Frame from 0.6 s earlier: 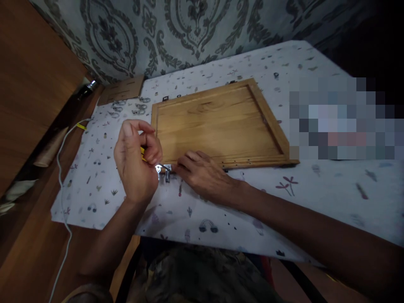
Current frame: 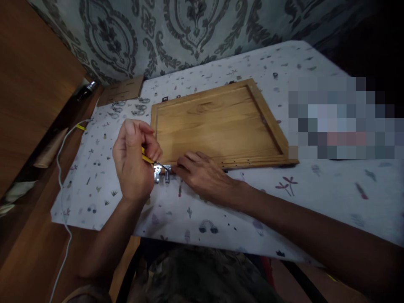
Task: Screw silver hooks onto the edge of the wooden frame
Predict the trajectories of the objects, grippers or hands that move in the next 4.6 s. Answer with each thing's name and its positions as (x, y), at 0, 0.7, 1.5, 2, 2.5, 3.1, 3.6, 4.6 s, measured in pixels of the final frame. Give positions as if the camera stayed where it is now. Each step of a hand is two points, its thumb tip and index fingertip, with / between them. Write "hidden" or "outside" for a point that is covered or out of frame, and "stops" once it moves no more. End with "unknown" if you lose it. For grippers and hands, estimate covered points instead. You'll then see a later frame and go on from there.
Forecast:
yellow-handled screwdriver: (147, 158) (148, 163) (150, 162) (141, 151) (141, 153) (142, 153) (139, 156) (136, 155)
left hand: (128, 109)/(149, 135) (132, 111)/(147, 140) (136, 114)/(147, 138) (145, 112)/(152, 127) (141, 112)/(145, 126) (156, 128)/(155, 130) (152, 131)/(153, 131) (143, 129)/(143, 128)

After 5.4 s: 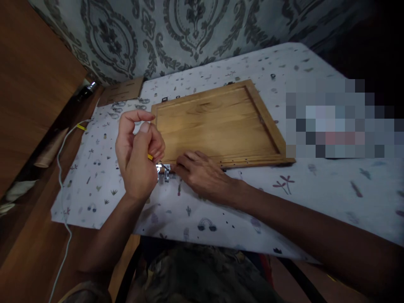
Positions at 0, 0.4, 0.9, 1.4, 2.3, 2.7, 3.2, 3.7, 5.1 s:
yellow-handled screwdriver: (151, 157) (152, 158) (153, 161) (146, 156) (147, 163) (149, 164) (147, 167) (148, 166) (138, 160)
left hand: (155, 117)/(153, 123) (152, 110)/(156, 126) (144, 106)/(151, 127) (136, 105)/(146, 126) (141, 113)/(147, 132) (141, 114)/(148, 135) (135, 115)/(140, 136) (135, 116)/(142, 139) (128, 111)/(136, 126)

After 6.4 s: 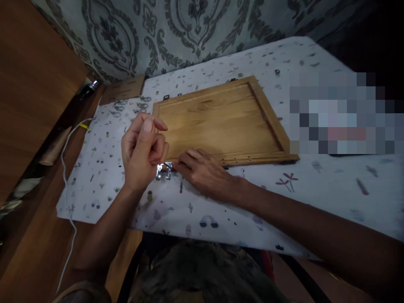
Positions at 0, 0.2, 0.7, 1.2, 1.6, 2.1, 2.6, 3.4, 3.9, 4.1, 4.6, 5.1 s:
yellow-handled screwdriver: (159, 161) (158, 161) (155, 160) (150, 157) (147, 155) (152, 145) (155, 153) (158, 154) (152, 158) (153, 158) stops
left hand: (155, 114)/(166, 135) (161, 117)/(167, 135) (150, 114)/(156, 134) (153, 115)/(158, 129) (128, 106)/(150, 128) (153, 103)/(159, 121) (151, 100)/(154, 120) (152, 99)/(157, 120) (137, 102)/(146, 121) (140, 104)/(146, 122) (141, 111)/(146, 127) (144, 109)/(147, 127)

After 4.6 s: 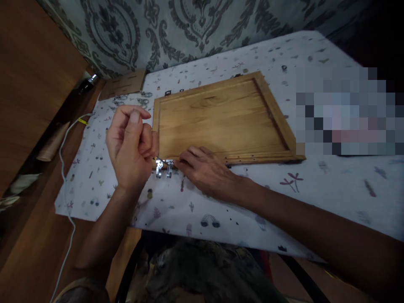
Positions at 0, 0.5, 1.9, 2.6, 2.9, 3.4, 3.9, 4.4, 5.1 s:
yellow-handled screwdriver: (155, 157) (157, 157) (156, 152) (156, 156) (156, 157) (157, 156) (158, 154) (153, 151) (160, 150)
left hand: (142, 105)/(147, 122) (145, 102)/(149, 122) (149, 96)/(155, 116) (150, 107)/(155, 124) (149, 111)/(157, 126) (149, 112)/(159, 127) (157, 112)/(159, 117) (145, 100)/(155, 117) (158, 99)/(162, 114)

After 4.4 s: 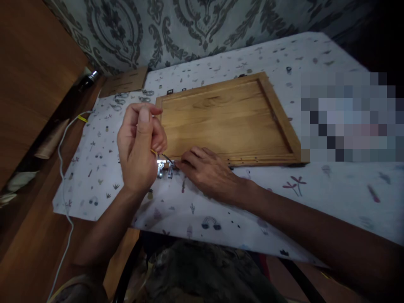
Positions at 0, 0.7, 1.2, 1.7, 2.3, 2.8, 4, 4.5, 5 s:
yellow-handled screwdriver: (157, 152) (163, 151) (161, 150) (161, 157) (162, 160) hidden (167, 159) (166, 159) (164, 158)
left hand: (150, 98)/(159, 116) (163, 98)/(166, 113) (152, 81)/(167, 105) (161, 103)/(162, 119) (166, 111)/(168, 120) (175, 126)/(181, 128) (177, 101)/(173, 119) (170, 103)/(172, 118) (166, 107)/(166, 121)

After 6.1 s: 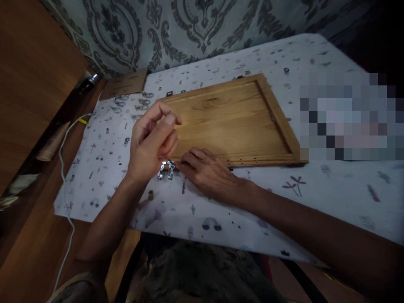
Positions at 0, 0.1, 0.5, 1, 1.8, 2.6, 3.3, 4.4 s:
yellow-handled screwdriver: (168, 158) (169, 159) (168, 157) (168, 157) (163, 161) (157, 160) hidden (168, 163)
left hand: (180, 103)/(173, 126) (183, 105)/(176, 126) (153, 94)/(168, 123) (179, 110)/(176, 121) (165, 111)/(165, 125) (150, 109)/(158, 123) (179, 120)/(183, 133) (164, 109)/(168, 134)

